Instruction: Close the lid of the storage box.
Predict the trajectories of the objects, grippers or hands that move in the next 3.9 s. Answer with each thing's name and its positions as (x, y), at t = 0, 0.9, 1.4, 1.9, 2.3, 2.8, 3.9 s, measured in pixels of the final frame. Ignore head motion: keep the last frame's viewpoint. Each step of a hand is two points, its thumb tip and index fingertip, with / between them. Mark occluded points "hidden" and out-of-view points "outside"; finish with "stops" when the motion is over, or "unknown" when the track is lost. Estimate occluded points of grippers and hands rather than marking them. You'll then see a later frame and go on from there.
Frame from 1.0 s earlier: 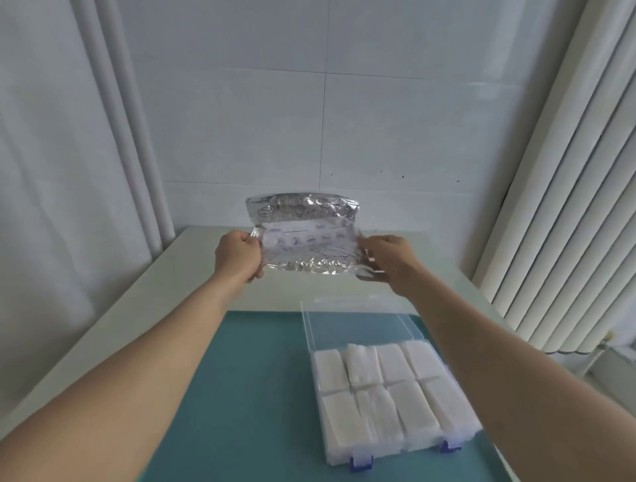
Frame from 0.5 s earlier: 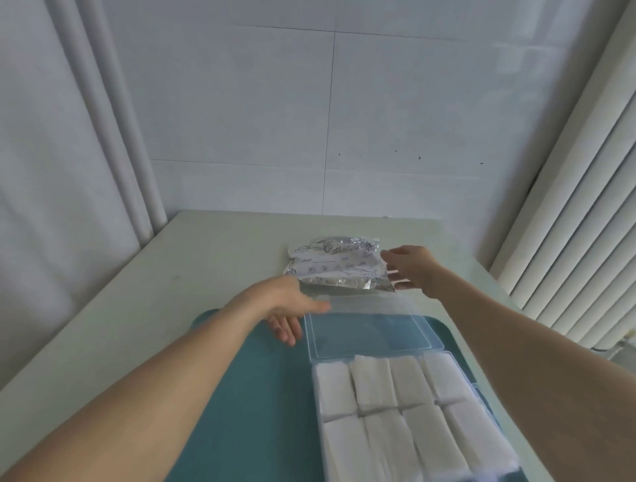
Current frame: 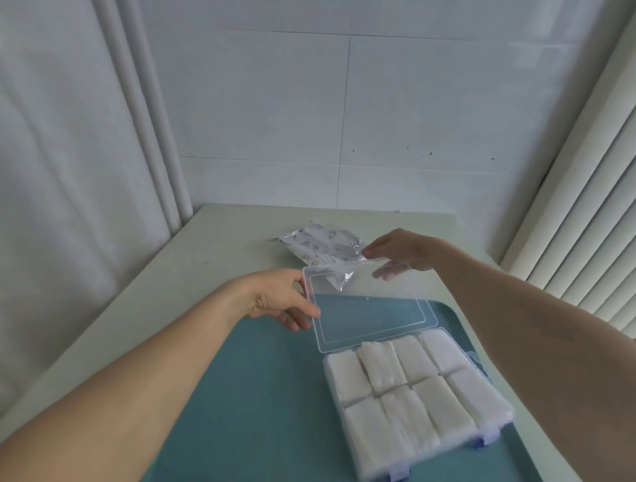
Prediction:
silver foil bag: (323, 248) (336, 257) (338, 266) stops
clear plastic storage box with white pads: (412, 396) (412, 404) (413, 414) (400, 394) (394, 383) (398, 382) (403, 333)
left hand: (316, 317)/(314, 298) (315, 317)/(314, 298) (343, 307)/(347, 311) (343, 403)/(340, 356) (333, 389)/(333, 349) (344, 394)/(349, 338) (372, 347)/(367, 332)
right hand: (365, 256)/(364, 255) (366, 238)/(368, 241) (451, 305)/(448, 300) (442, 445)/(432, 404) (450, 444)/(424, 394) (445, 430)/(432, 361) (450, 360)/(448, 346)

